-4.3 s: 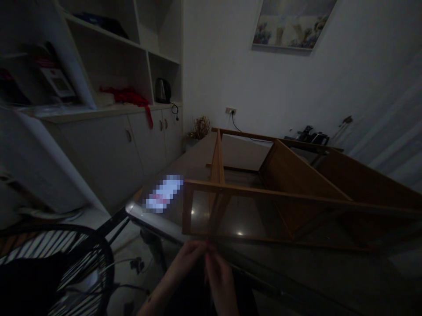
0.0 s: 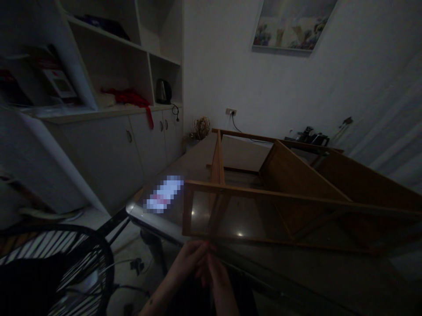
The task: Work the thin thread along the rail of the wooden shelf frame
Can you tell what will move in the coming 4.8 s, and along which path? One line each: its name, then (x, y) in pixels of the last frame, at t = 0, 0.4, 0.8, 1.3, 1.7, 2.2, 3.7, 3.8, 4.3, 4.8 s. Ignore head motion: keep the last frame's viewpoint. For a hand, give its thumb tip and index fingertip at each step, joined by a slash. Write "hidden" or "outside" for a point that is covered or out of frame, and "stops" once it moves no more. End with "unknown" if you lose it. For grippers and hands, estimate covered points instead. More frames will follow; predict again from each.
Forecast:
right hand: (213, 252)/(199, 261) (210, 256)/(205, 256) (205, 260)/(200, 262) (205, 260)/(200, 270) (207, 258)/(200, 262) (206, 260)/(201, 263) (203, 267)/(206, 251) (205, 266)/(204, 254) (205, 265)/(199, 265) (208, 263)/(206, 258)

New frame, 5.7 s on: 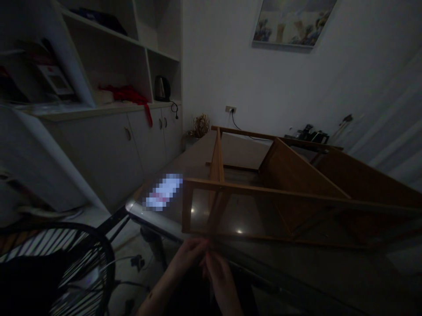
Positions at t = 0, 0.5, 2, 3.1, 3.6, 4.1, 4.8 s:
right hand: (209, 255)/(201, 259) (204, 260)/(204, 259) (203, 260)/(202, 261) (202, 260)/(203, 267) (209, 252)/(203, 267) (204, 257)/(200, 259) (204, 253)/(200, 258)

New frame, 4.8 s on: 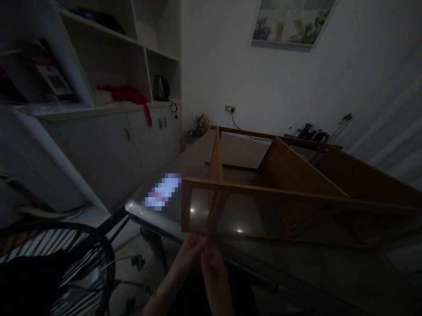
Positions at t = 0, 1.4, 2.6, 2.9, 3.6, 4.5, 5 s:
right hand: (204, 252)/(200, 257) (205, 255)/(202, 254) (204, 254)/(202, 247) (206, 255)/(201, 255) (206, 252)/(198, 255) (212, 250)/(200, 267) (207, 248)/(202, 265)

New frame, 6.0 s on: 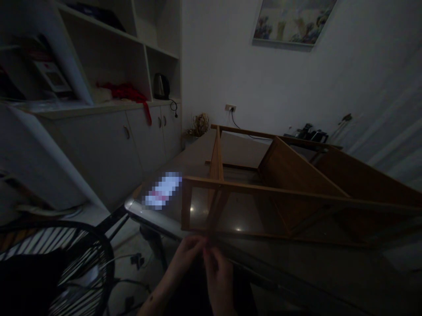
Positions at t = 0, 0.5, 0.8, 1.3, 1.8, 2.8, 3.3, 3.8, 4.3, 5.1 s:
right hand: (206, 251)/(201, 253) (206, 250)/(201, 248) (205, 250)/(202, 267) (205, 249)/(201, 254) (205, 251)/(197, 253) (206, 252)/(203, 252) (206, 251)/(203, 244) (204, 252)/(204, 254) (207, 250)/(204, 259) (203, 252)/(202, 253)

